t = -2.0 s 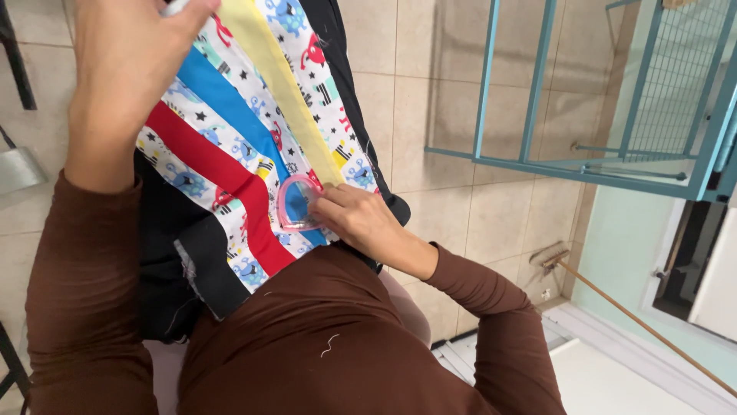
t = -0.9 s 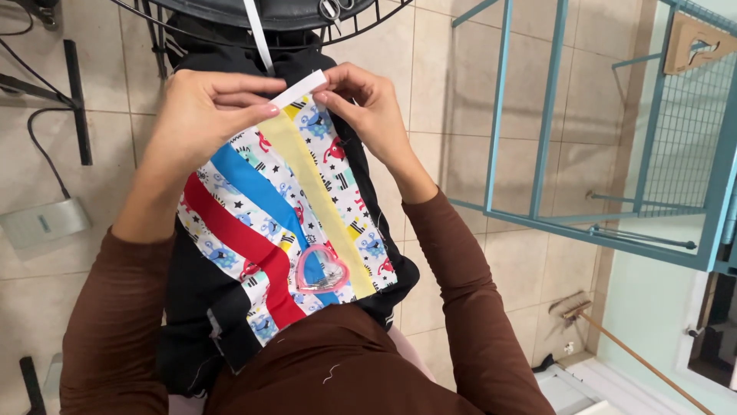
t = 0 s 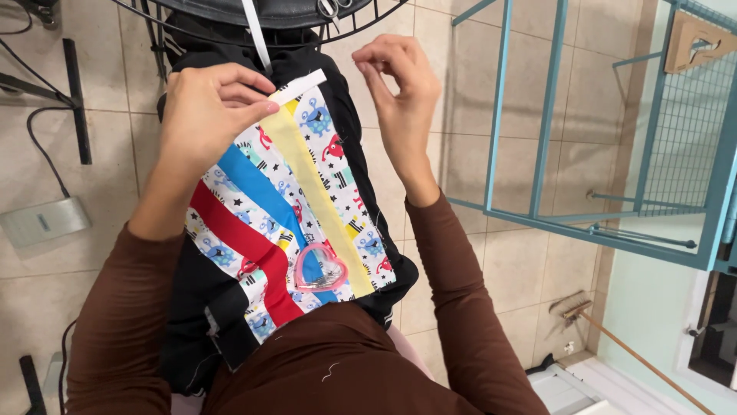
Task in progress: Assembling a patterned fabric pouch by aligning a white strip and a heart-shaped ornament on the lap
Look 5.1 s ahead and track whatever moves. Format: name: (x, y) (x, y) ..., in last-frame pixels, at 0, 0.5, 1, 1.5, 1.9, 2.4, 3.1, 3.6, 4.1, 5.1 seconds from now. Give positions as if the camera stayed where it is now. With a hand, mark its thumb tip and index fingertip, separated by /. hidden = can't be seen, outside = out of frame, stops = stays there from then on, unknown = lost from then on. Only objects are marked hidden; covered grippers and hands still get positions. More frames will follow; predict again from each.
patterned striped fabric panel: (288, 207) (293, 211) (293, 210) (295, 210) (295, 209) (295, 208) (293, 215) (292, 219) (270, 210) (275, 194)
white strip: (265, 106) (266, 98) (266, 99) (253, 108) (270, 101) (276, 97) (291, 94) (298, 92) hidden hidden
left hand: (278, 107)/(271, 96) (278, 101)/(261, 89) (274, 97)/(260, 89) (274, 101)/(258, 97) (277, 100)/(259, 83) (274, 101)/(258, 85) (291, 90)/(295, 82) (298, 93)/(293, 88) (289, 112)/(284, 110) (253, 164)/(245, 163)
right hand: (351, 68)/(344, 67) (296, 87)/(290, 89) (296, 85)/(289, 86) (286, 89)/(288, 90) (295, 91)/(291, 93) (321, 77)/(310, 73) (309, 92)/(308, 83) (313, 88)/(308, 91) (346, 229)/(343, 221) (329, 265)/(324, 263)

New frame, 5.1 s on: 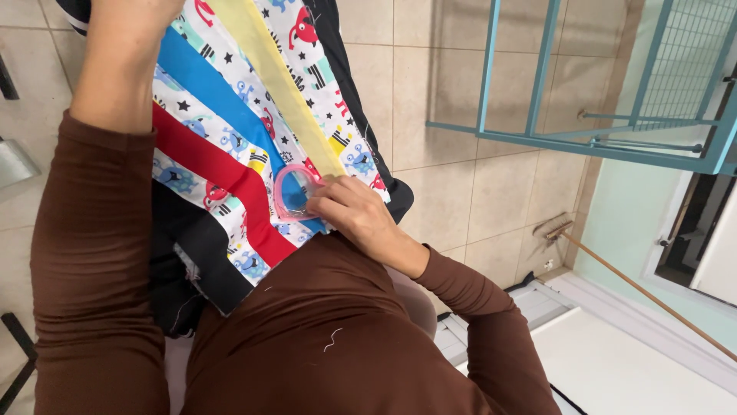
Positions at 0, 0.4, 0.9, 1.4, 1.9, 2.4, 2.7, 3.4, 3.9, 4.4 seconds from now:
patterned striped fabric panel: (251, 133) (251, 132) (266, 144) (277, 156) stops
white strip: hidden hidden hidden outside outside outside outside outside outside (277, 6)
left hand: (222, 97)/(212, 95) (256, 7)/(242, 2) outside outside outside (288, 3)/outside (283, 1)/outside (280, 3)/outside (285, 11)/outside (281, 16)/outside
right hand: (311, 210)/(307, 208) (310, 206)/(304, 202) (317, 146)/(313, 140) outside outside outside outside outside outside outside

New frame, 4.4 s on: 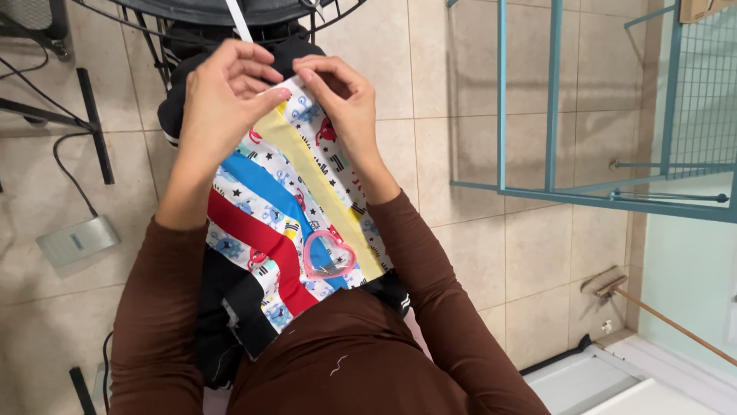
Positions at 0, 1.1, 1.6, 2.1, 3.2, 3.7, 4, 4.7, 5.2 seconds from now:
patterned striped fabric panel: (290, 205) (291, 207) (291, 204) (293, 205) (291, 205) (283, 202) (267, 189) (253, 198) (252, 208)
pink heart-shaped pin box: (328, 256) (328, 256) (328, 256) (328, 256) (328, 256) (328, 256) (328, 256) (328, 256) (314, 253)
white strip: (288, 85) (291, 81) (279, 81) (279, 80) (287, 81) (251, 103) (225, 116) (200, 103) (211, 103)
left hand: (291, 92)/(272, 66) (289, 81)/(290, 80) (289, 78)/(266, 77) (289, 77)/(268, 80) (287, 86)/(289, 81) (244, 120)/(249, 110) (172, 173)/(176, 171) (133, 172)/(137, 172) (234, 161)/(205, 164)
right hand: (303, 75)/(297, 70) (310, 76)/(309, 67) (306, 77)/(307, 72) (303, 74)/(305, 71) (298, 78)/(300, 77) (304, 71)/(313, 48) (301, 68)/(313, 55) (296, 178)/(291, 171) (331, 261)/(334, 257)

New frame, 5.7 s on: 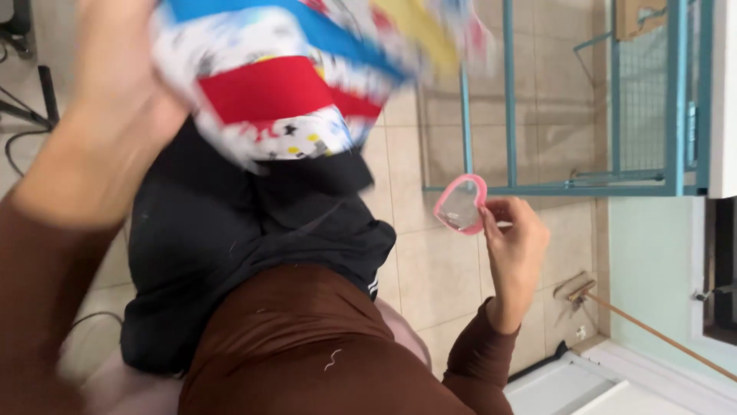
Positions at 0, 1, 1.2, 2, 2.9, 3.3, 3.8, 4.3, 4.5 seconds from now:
patterned striped fabric panel: (305, 75) (255, 150) (228, 163) (245, 189) (245, 189) (245, 189) (245, 195) (254, 205) (268, 219)
pink heart-shaped pin box: (462, 205) (369, 121) (349, 48) outside hidden hidden hidden hidden hidden
white strip: (240, 141) (262, 309) stops
white strip: (242, 3) (242, 3) (242, 3) outside (166, 29) (210, 144) (230, 195) (246, 171) (250, 201)
left hand: outside (195, 168)/(182, 179) (184, 218)/(174, 235) outside outside (117, 166)/(121, 167) (160, 198)/(160, 206) (167, 182)/(163, 187) (181, 215)/(175, 218)
right hand: (480, 208)/(482, 209) (381, 112)/(387, 114) (366, 39)/(371, 41) outside (266, 55)/(264, 44) (289, 123)/(296, 122) (318, 165)/(328, 167) (339, 162)/(348, 163) (335, 171)/(346, 173)

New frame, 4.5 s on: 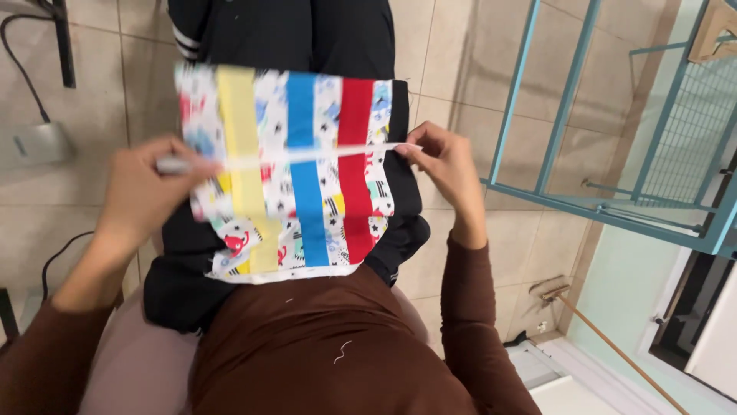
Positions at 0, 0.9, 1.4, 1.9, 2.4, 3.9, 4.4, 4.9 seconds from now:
white strip: (288, 156) (293, 106) (303, 96) (300, 93) (301, 97) (288, 98) (314, 79) (317, 74)
left hand: (217, 168)/(210, 169) (199, 114)/(178, 123) (196, 117)/(183, 96) (184, 109)/(164, 102) (212, 112)/(204, 112) (196, 97)/(193, 105) (200, 98)/(195, 111) (200, 100)/(198, 114)
right hand: (396, 146)/(408, 151) (423, 97)/(429, 102) (437, 91)/(442, 96) (427, 81)/(435, 88) (420, 70)/(428, 68) (291, 113)/(309, 94) (428, 74)/(443, 53) (425, 66)/(427, 67)

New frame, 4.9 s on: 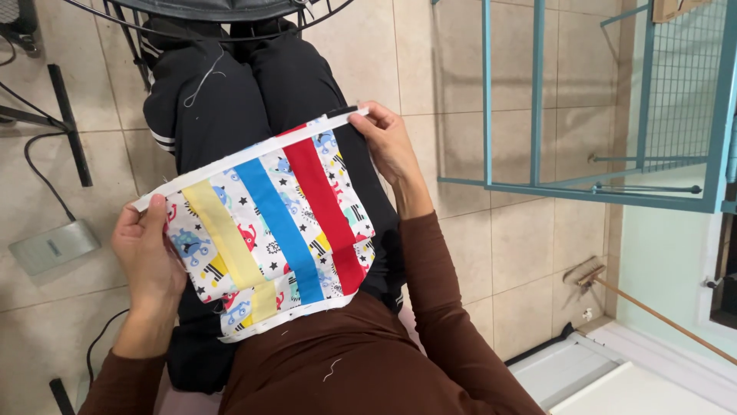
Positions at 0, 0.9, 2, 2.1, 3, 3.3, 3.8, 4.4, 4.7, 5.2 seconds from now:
patterned striped fabric panel: (274, 225) (261, 246) (267, 239) (264, 244) (268, 234) stops
pink heart-shaped pin box: hidden hidden outside (222, 94) (244, 228) stops
white strip: (251, 152) (202, 179) (238, 156) (234, 156) (243, 153) stops
left hand: (159, 197)/(160, 209) (177, 190)/(176, 189) (159, 177)/(163, 180) (159, 174)/(166, 184) (169, 174)/(168, 173) (172, 172)/(172, 171) stops
right hand: (352, 118)/(355, 118) (195, 186)/(198, 173) (311, 11)/(310, 15) (300, 112)/(293, 109) (262, 224)/(257, 213) (275, 211)/(273, 205) (289, 205)/(290, 205) (303, 209)/(302, 207) (303, 212)/(300, 206) (305, 206)/(303, 205)

